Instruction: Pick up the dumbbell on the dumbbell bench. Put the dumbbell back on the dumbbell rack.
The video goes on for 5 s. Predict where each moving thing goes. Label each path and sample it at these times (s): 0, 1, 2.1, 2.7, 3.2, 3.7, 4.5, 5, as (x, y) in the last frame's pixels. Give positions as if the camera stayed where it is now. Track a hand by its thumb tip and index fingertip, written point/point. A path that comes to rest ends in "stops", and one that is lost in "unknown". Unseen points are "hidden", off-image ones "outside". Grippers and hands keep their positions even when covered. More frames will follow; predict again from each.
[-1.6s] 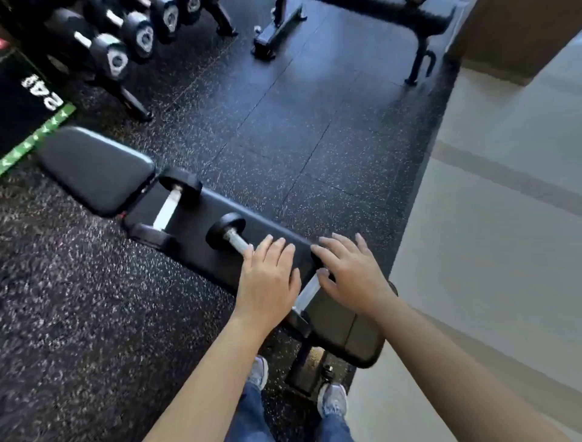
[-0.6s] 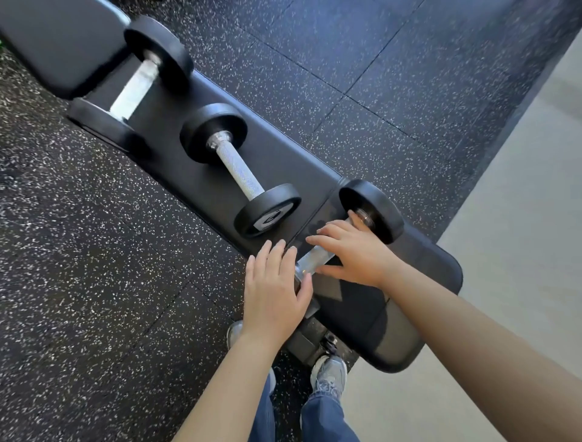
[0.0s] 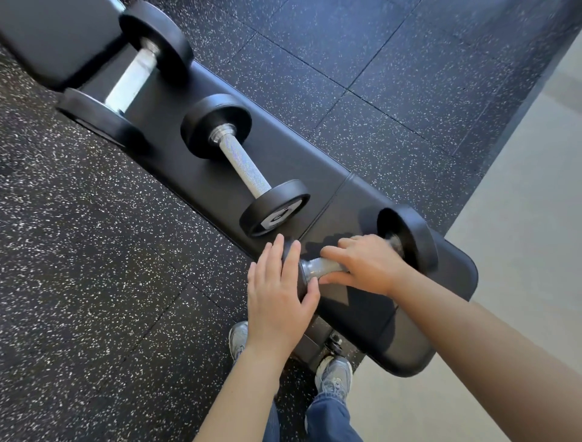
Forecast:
small black 2 kg dumbbell: (353, 258) (411, 425) hidden hidden hidden hidden hidden hidden
left hand: (311, 277)/(294, 245) (326, 275)/(326, 227) unknown
right hand: (316, 279)/(328, 262) (333, 332)/(326, 277) unknown

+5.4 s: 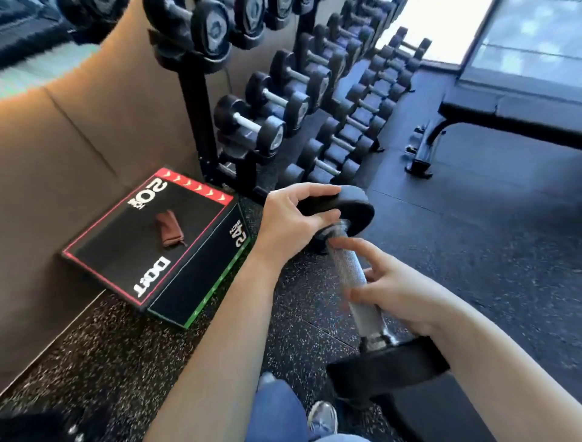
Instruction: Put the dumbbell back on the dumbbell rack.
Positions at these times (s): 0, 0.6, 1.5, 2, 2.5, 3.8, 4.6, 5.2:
small black 2 kg dumbbell: (356, 287) (358, 151) (486, 68) (478, 10) outside outside outside outside
left hand: (338, 213)/(338, 187) (366, 106)/(372, 82) (495, 40)/(505, 24) outside outside outside outside outside
right hand: (341, 292)/(324, 242) (349, 159)/(348, 119) (477, 72)/(480, 46) (470, 13)/outside outside outside outside outside

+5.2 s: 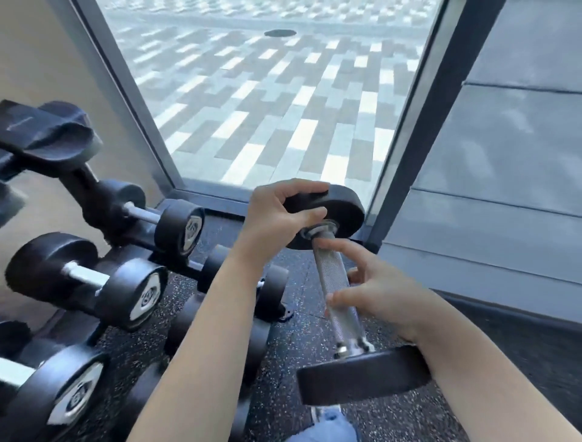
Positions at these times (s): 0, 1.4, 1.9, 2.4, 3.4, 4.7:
small black 2 kg dumbbell: (338, 292) (288, 119) (192, 122) (132, 103) (12, 82) outside
left hand: (324, 214)/(328, 189) (248, 105)/(239, 83) (158, 110)/(146, 89) (96, 98)/(81, 77) outside (22, 109)/(9, 105)
right hand: (322, 303)/(308, 243) (283, 144)/(255, 120) (193, 142)/(162, 125) (137, 126)/(102, 107) (13, 100)/outside (26, 96)/(11, 87)

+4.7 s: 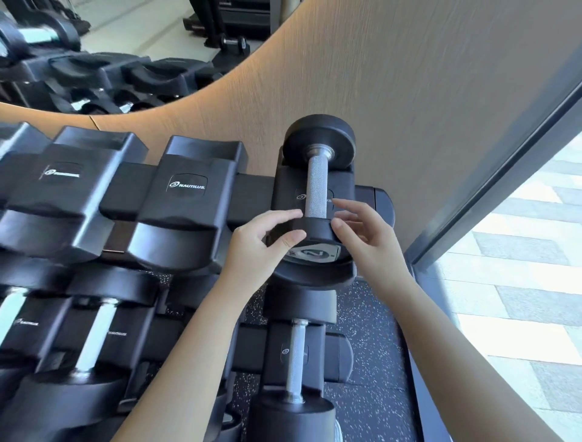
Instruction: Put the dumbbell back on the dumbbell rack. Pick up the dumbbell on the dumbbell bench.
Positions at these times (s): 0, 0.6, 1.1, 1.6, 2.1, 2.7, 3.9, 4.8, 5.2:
left hand: (303, 231)/(304, 212) (295, 241)/(294, 211) (322, 241)/(317, 212) (296, 242)/(301, 210) (296, 237)/(302, 203) (298, 236)/(300, 201) (269, 307)/(270, 268) outside outside
right hand: (329, 219)/(328, 202) (334, 244)/(335, 221) (344, 255)/(348, 229) (324, 238)/(322, 208) (335, 242)/(334, 216) (325, 242)/(327, 214) (334, 304)/(340, 264) outside outside

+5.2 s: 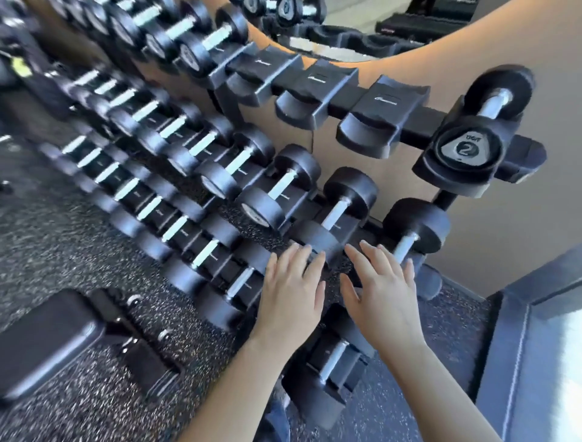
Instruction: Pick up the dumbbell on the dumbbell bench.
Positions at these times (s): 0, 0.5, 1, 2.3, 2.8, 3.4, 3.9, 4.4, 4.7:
left hand: (319, 282)/(317, 255) (199, 363)/(184, 328) outside unknown
right hand: (345, 280)/(352, 252) (240, 337)/(237, 299) outside outside outside outside outside outside outside

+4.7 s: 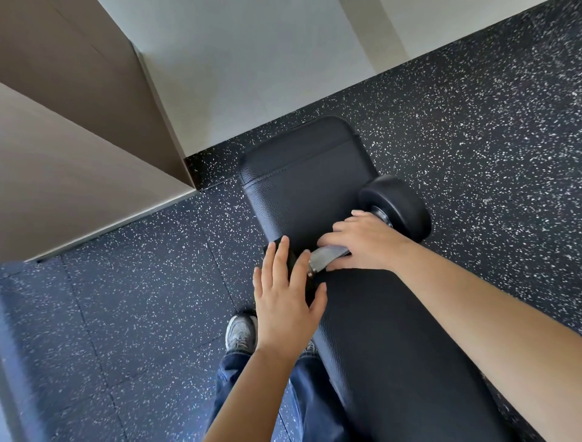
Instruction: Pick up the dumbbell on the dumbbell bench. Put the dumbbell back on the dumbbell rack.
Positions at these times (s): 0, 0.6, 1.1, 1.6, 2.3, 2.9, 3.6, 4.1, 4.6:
thicker black dumbbell with steel handle: (346, 242) (347, 266) (343, 293) (371, 370) hidden hidden hidden hidden hidden
left hand: (319, 282)/(305, 252) (303, 269)/(290, 234) (297, 275)/(290, 239) (329, 266)/(347, 209) unknown
right hand: (322, 263)/(318, 241) (315, 274)/(319, 256) (313, 292)/(309, 277) (332, 342)/(328, 284) unknown

